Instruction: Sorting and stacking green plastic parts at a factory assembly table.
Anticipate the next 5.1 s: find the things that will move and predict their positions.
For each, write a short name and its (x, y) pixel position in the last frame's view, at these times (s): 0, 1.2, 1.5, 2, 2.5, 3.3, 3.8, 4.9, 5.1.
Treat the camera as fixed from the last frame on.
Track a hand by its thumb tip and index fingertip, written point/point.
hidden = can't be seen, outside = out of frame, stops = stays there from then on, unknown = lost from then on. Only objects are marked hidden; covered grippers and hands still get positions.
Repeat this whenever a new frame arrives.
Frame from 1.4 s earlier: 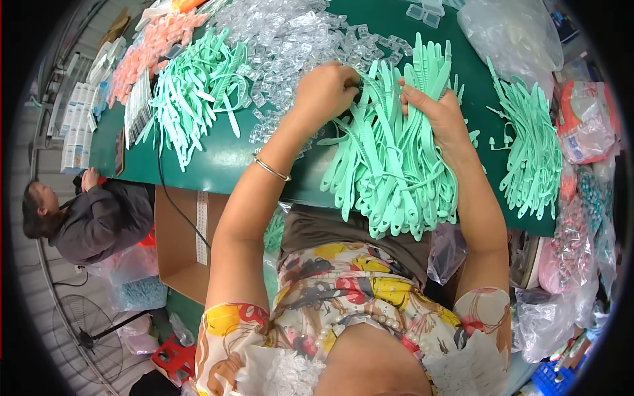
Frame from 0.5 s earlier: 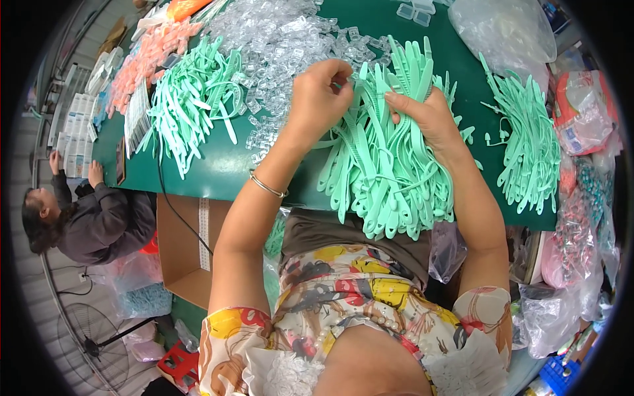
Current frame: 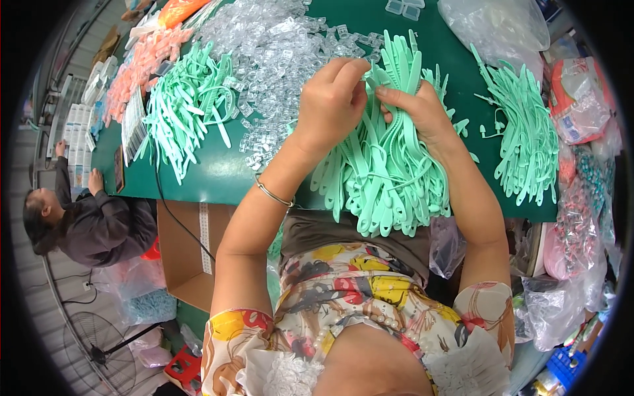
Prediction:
small clear plastic buckle: (368, 75) (367, 83) (367, 84) (374, 90) (374, 92) (374, 94) hidden hidden hidden
small clear plastic buckle: hidden hidden hidden hidden hidden hidden hidden (309, 85) (290, 77)
left hand: (357, 84)/(366, 67) (358, 74)/(363, 74) (357, 78)/(363, 78) (366, 84)/(369, 88) (370, 86)/(366, 100) (363, 75)/(361, 88) (359, 72)/(354, 79) (311, 89)/(309, 81) (300, 75)/(294, 66)
right hand: (380, 89)/(379, 90) (378, 91)/(378, 92) (377, 92)/(376, 94) (376, 94)/(375, 93) (374, 102)/(373, 89) (376, 97)/(378, 88) (384, 93)/(379, 82) (381, 100)/(377, 82) (377, 99)/(376, 81)

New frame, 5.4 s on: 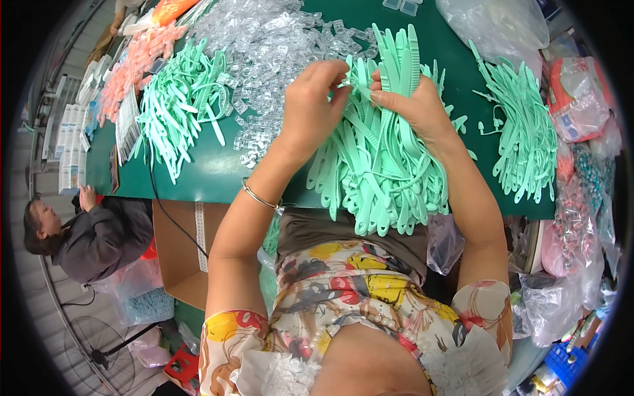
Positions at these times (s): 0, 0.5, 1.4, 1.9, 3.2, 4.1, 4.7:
small clear plastic buckle: (346, 82) (376, 87) (367, 96) hidden hidden hidden hidden
small clear plastic buckle: hidden hidden hidden (300, 77) (362, 84) (362, 85) (365, 88)
left hand: (345, 88)/(344, 70) (356, 92)/(374, 73) (356, 78)/(359, 97) (317, 76)/(317, 71) (357, 82)/(359, 82) (358, 84)/(357, 84) (362, 86)/(360, 83)

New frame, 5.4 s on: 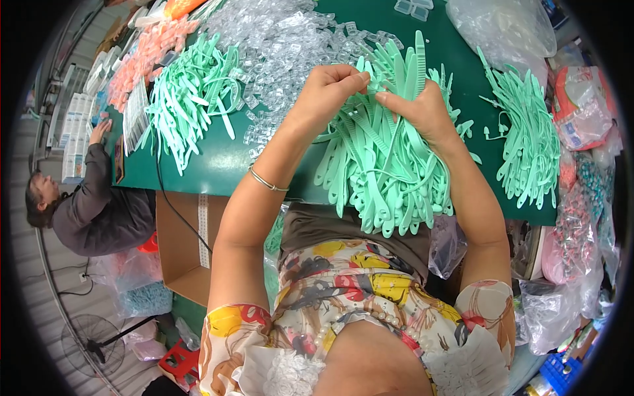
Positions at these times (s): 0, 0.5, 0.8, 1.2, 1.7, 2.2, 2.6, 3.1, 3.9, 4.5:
small clear plastic buckle: hidden hidden (317, 86) (322, 83) (334, 77) (365, 77) (372, 86) (376, 96) (381, 90) hidden
left hand: (367, 74)/(364, 88) (347, 68)/(345, 76) (318, 93)/(322, 83) (319, 83)/(321, 77) (329, 77)/(333, 74) (356, 75)/(358, 70) (366, 85)/(369, 79) (372, 88)/(369, 101) (371, 80)/(370, 90) (354, 71)/(354, 76)
right hand: (380, 99)/(382, 86) (392, 85)/(388, 79) (390, 86)/(386, 80) (389, 88)/(384, 85) (387, 92)/(383, 85) (385, 93)/(389, 82) (383, 95)/(387, 83) (380, 103)/(379, 90) (383, 96)/(382, 82) (391, 83)/(392, 91)

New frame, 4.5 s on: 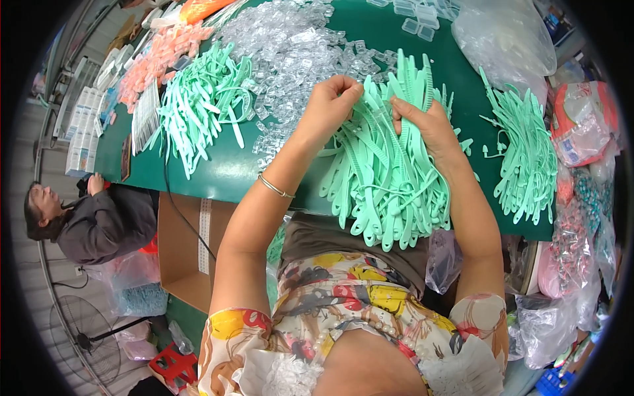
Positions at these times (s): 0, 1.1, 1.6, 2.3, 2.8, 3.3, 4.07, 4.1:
small clear plastic buckle: hidden (330, 96) (329, 95) (344, 90) (374, 90) (378, 96) (383, 105) (383, 105)
left hand: (362, 89)/(361, 93) (326, 100)/(328, 94) (323, 99)/(325, 92) (341, 95)/(338, 90) (369, 96)/(369, 85) (373, 91)/(372, 91) (371, 95)/(371, 107) (369, 93)/(370, 105)
right hand: (396, 102)/(396, 110) (396, 98)/(395, 105) (395, 99)/(398, 111) (392, 105)/(394, 108) (392, 108)/(387, 108) (390, 108)/(387, 108) (386, 113)/(387, 106) (386, 112)/(388, 105)

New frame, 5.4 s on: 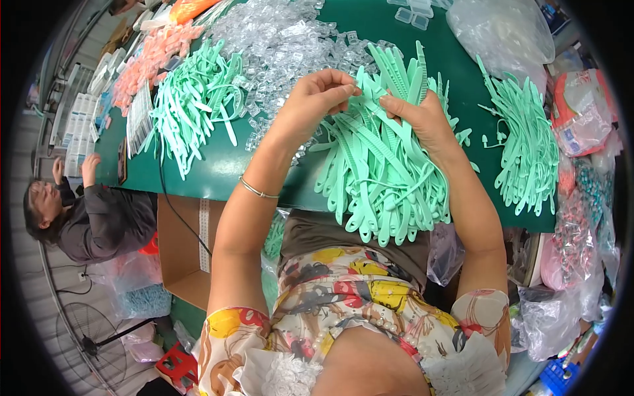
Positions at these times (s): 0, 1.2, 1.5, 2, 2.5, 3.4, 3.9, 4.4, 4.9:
small clear plastic buckle: (358, 89) (374, 95) (377, 99) (356, 94) (363, 85) (378, 66) hidden hidden hidden
small clear plastic buckle: hidden hidden hidden hidden hidden hidden (316, 107) (330, 89) (359, 84)
left hand: (352, 85)/(354, 86) (370, 90)/(358, 97) (374, 91)/(367, 103) (347, 92)/(342, 104) (383, 100)/(387, 85) (378, 77)/(376, 69) (315, 110)/(316, 103) (331, 94)/(327, 90) (349, 80)/(352, 76)
right hand: (385, 99)/(386, 99) (377, 104)/(376, 91) (378, 108)/(378, 96) (398, 84)/(386, 86) (411, 80)/(393, 81) (390, 95)/(383, 86) (389, 95)/(383, 98) (387, 95)/(383, 102) (381, 101)/(382, 99)

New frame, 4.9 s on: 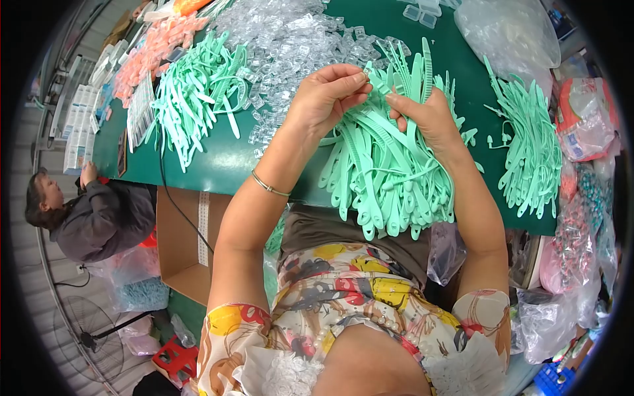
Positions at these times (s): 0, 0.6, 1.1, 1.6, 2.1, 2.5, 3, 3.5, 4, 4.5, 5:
small clear plastic buckle: (369, 79) (369, 82) (376, 86) (389, 96) (388, 94) hidden hidden hidden hidden hidden hidden
small clear plastic buckle: hidden hidden hidden hidden hidden hidden (330, 103) (365, 89) (378, 92) (385, 99) (381, 97)
left hand: (358, 75)/(361, 71) (358, 77)/(360, 72) (366, 79)/(370, 79) (390, 85)/(378, 93) (385, 82)/(380, 94) (363, 65)/(360, 78) (329, 106)/(329, 97) (356, 85)/(358, 82) (369, 88)/(370, 84) (385, 91)/(376, 102) (365, 74)/(364, 86)
right hand: (391, 97)/(391, 95) (391, 99)/(390, 97) (389, 101)/(387, 99) (383, 106)/(384, 92) (388, 100)/(391, 93) (398, 88)/(392, 80) (398, 87)/(392, 89) (392, 98)/(393, 90) (387, 103)/(392, 92) (384, 107)/(384, 91) (389, 103)/(387, 94)

